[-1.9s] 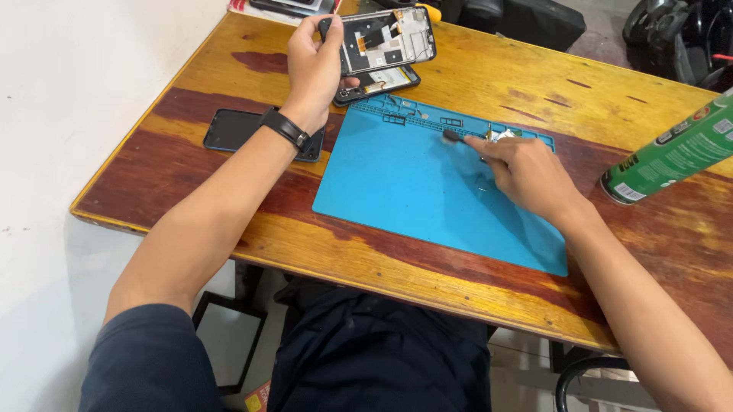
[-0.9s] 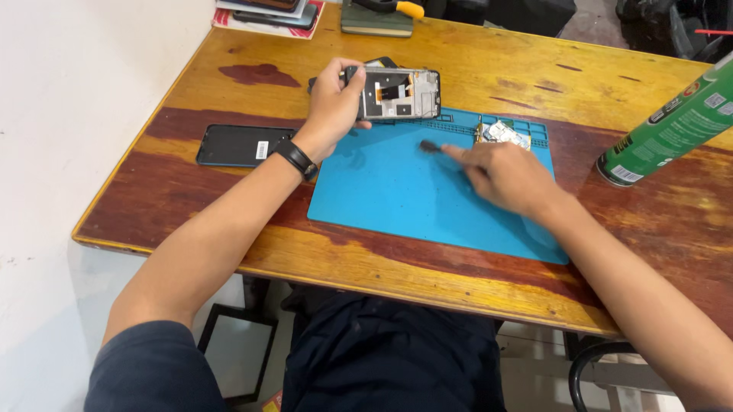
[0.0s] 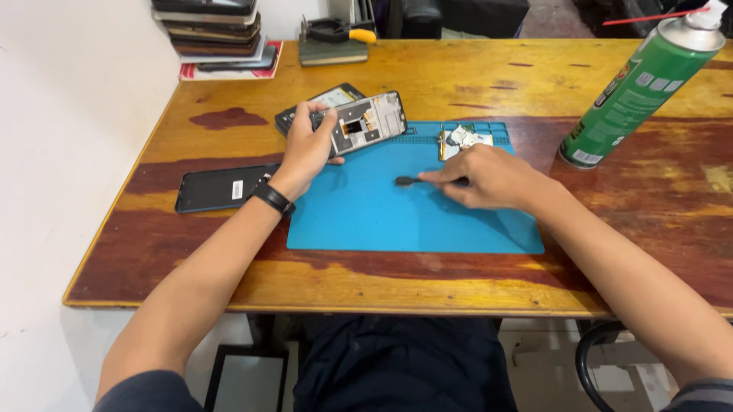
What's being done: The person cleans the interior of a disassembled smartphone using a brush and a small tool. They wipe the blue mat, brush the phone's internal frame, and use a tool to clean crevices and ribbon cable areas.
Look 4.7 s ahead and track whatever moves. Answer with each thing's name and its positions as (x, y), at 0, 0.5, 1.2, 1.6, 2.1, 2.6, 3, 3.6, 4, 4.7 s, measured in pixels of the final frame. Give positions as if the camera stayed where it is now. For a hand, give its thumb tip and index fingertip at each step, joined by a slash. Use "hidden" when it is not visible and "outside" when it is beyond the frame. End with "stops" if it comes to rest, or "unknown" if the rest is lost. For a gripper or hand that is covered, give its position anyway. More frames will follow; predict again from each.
small black cleaning brush: (435, 180) (454, 175) (447, 193) (451, 190) (456, 174) (433, 162) (408, 184) (382, 175) (372, 203) (398, 176)
left hand: (333, 110)/(330, 110) (333, 112)/(330, 113) (337, 113)/(333, 114) (337, 114)/(333, 115) (343, 118)/(340, 110) (353, 125)/(349, 110) (349, 124)/(345, 108) (342, 122)/(338, 107) stops
right hand: (447, 187)/(421, 176) (445, 177)/(462, 177) (439, 197)/(481, 195) (441, 197)/(478, 197) (443, 177)/(462, 175) (419, 160)/(451, 170) (399, 185)/(419, 187) (397, 185)/(378, 169) (388, 210)/(364, 205) (401, 186)/(383, 177)

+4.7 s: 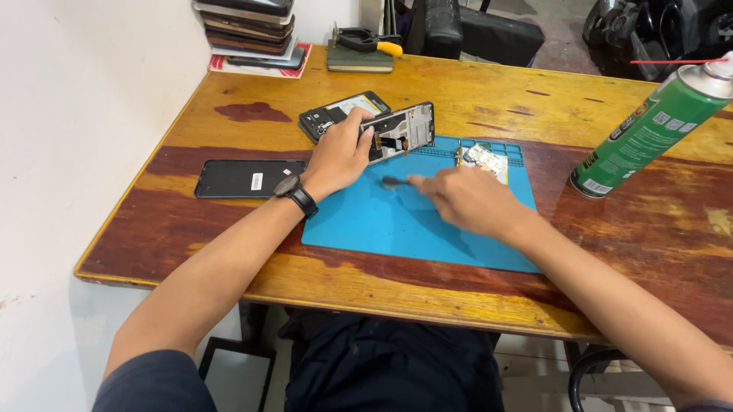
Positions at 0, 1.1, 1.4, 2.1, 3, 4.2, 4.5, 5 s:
small black cleaning brush: (420, 185) (375, 214) (453, 203) (444, 251) (478, 236) (415, 242) (435, 191) (405, 216)
right hand: (423, 194)/(405, 184) (391, 222)/(368, 214) (477, 222)/(444, 183) (459, 275)/(434, 228) (496, 252)/(466, 212) (445, 263)/(400, 220) (458, 214)/(418, 173) (433, 234)/(387, 204)

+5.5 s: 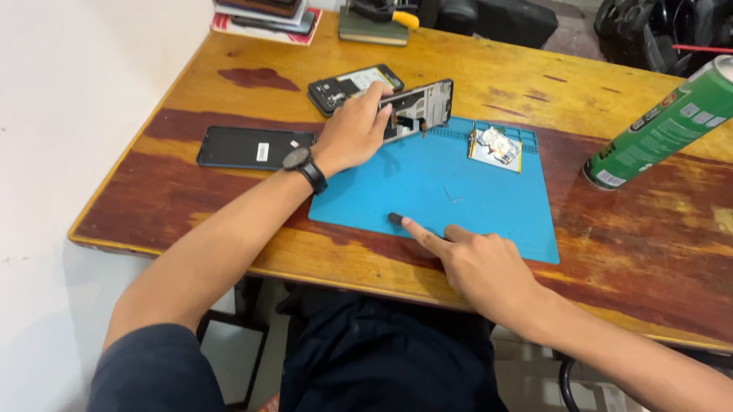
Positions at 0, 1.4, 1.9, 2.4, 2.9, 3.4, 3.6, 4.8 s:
smartphone frame with exposed metal interior: (410, 112) (409, 120) (411, 114) (410, 115) (409, 115) (408, 120) (413, 129) (425, 148)
small black cleaning brush: (423, 233) (412, 223) (407, 232) (400, 219) (389, 231) (455, 212) (445, 184) (489, 166)
left hand: (389, 110)/(388, 95) (387, 111)/(387, 96) (387, 112)/(386, 100) (386, 110)/(385, 98) (386, 111)/(386, 97) (387, 112)/(387, 102) (389, 115)/(393, 109) (414, 161)/(405, 123)
right hand: (454, 258)/(407, 218) (443, 239)/(397, 204) (438, 255)/(390, 214) (428, 237)/(380, 198) (419, 251)/(370, 214) (461, 232)/(448, 208) (454, 209)/(455, 197) (500, 190)/(506, 180)

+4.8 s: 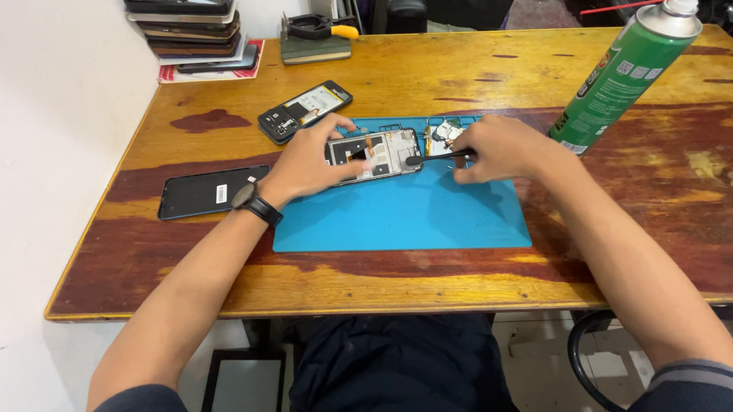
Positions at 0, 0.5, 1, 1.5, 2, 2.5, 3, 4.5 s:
small black cleaning brush: (443, 157) (419, 142) (436, 158) (426, 169) (408, 171) (416, 158) (411, 131) (402, 168)
left hand: (364, 171)/(349, 133) (362, 174)/(346, 156) (366, 174)/(345, 157) (360, 173)/(348, 155) (353, 172)/(369, 132) stops
right hand: (459, 179)/(465, 167) (437, 149)/(420, 136) (444, 167)/(407, 159) (436, 172)/(406, 163) (429, 180)/(397, 171) (425, 163)/(393, 151) (423, 140)/(420, 128) (394, 185)/(408, 176)

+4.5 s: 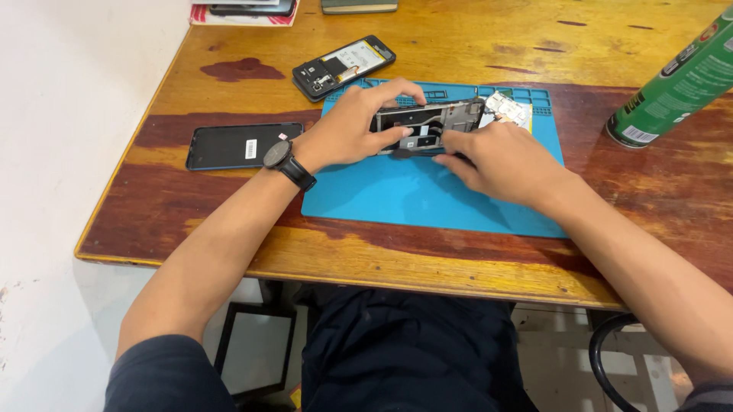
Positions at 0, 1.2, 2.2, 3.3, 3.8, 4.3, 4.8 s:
smartphone frame with exposed metal interior: (426, 127) (416, 91) (412, 89) (422, 91) (422, 95) (413, 102) (416, 101)
small black cleaning brush: (451, 144) (486, 109) (455, 123) (452, 132) (443, 136) (406, 151) (410, 150)
left hand: (405, 134)/(421, 100) (400, 115)/(385, 99) (403, 111)/(409, 63) (409, 116)/(418, 72) (405, 114)/(415, 83) (387, 84)/(423, 102) (354, 64)/(423, 83)
right hand: (441, 162)/(456, 155) (492, 117)/(504, 109) (463, 131)/(481, 128) (460, 140)/(476, 137) (447, 142)/(468, 139) (413, 162)/(424, 152) (420, 158)/(434, 149)

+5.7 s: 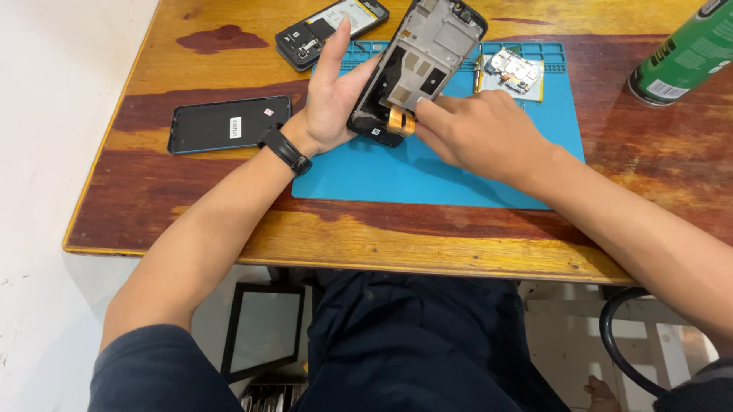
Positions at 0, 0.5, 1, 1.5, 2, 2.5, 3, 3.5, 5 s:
smartphone frame with exposed metal interior: (417, 69) (416, 67) (416, 72) (420, 70) (424, 70) (425, 75) (426, 76) (427, 78) (457, 92)
small black cleaning brush: (405, 125) (400, 119) (418, 121) (426, 125) (418, 112) (427, 123) (434, 106) (441, 118) (521, 90)
left hand: (337, 30)/(419, 49) (339, 27)/(424, 54) (341, 28)/(424, 47) (345, 26)/(429, 44) (349, 30)/(429, 49) (351, 34)/(429, 49) (364, 47)/(435, 58) (369, 45)/(440, 66) (413, 105)/(432, 88)
right hand: (417, 129)/(438, 119) (408, 133)/(434, 121) (419, 131)/(449, 121) (422, 129)/(444, 117) (415, 120)/(448, 121) (418, 135)/(448, 125) (436, 119)/(466, 114) (439, 128)/(469, 119) (502, 100)/(503, 71)

